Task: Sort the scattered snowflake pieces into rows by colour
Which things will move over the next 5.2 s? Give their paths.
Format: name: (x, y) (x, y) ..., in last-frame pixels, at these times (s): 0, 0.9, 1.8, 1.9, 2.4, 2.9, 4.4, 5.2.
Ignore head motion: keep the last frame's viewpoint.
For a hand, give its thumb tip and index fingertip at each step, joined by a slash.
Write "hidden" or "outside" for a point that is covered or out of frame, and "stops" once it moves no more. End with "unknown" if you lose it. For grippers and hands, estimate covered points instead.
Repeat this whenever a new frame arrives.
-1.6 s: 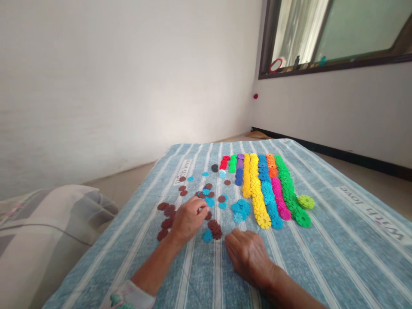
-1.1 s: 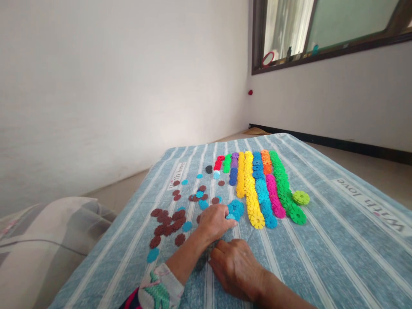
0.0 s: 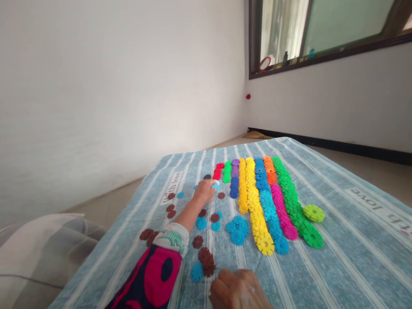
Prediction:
blue snowflake piece: (138, 297) (138, 297) (142, 304) (142, 304) (143, 301) (176, 283) (183, 258) (183, 257)
left hand: (213, 190)/(218, 187) (172, 222)/(174, 224) outside outside outside/(143, 306) (171, 295)/(174, 286) (182, 263)/(180, 268) (181, 261)/(177, 267)
right hand: (221, 291)/(218, 303) (220, 295)/outside (222, 298)/outside (222, 298)/outside (221, 296)/outside (220, 295)/(225, 307) (220, 293)/(223, 304) (221, 291)/(224, 302)

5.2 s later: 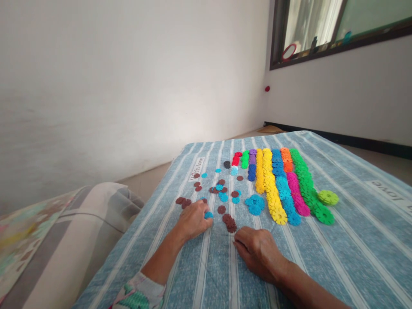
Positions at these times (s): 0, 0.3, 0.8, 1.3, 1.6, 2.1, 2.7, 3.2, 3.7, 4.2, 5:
blue snowflake piece: (209, 215) (212, 213) (251, 203) (248, 202) (248, 203) hidden hidden hidden hidden hidden hidden
left hand: (207, 219)/(204, 222) (211, 216)/(208, 219) (251, 208)/(250, 207) (250, 212)/(250, 201) (252, 215)/(249, 201) (254, 214)/(250, 202) (233, 192)/(234, 192) (240, 202)/(231, 201) (239, 199)/(234, 196) stops

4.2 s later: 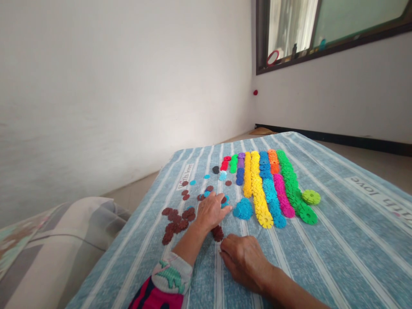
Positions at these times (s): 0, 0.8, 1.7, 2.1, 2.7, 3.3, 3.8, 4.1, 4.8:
blue snowflake piece: hidden (224, 204) (225, 204) (225, 201) (226, 197) (226, 199) (238, 201) (240, 202) hidden
left hand: (230, 208)/(224, 203) (230, 207)/(223, 203) (227, 208)/(222, 209) (225, 206)/(222, 205) (228, 201)/(223, 202) (227, 202)/(223, 201) (238, 202)/(234, 206) (240, 204)/(237, 206) (222, 192)/(220, 200)

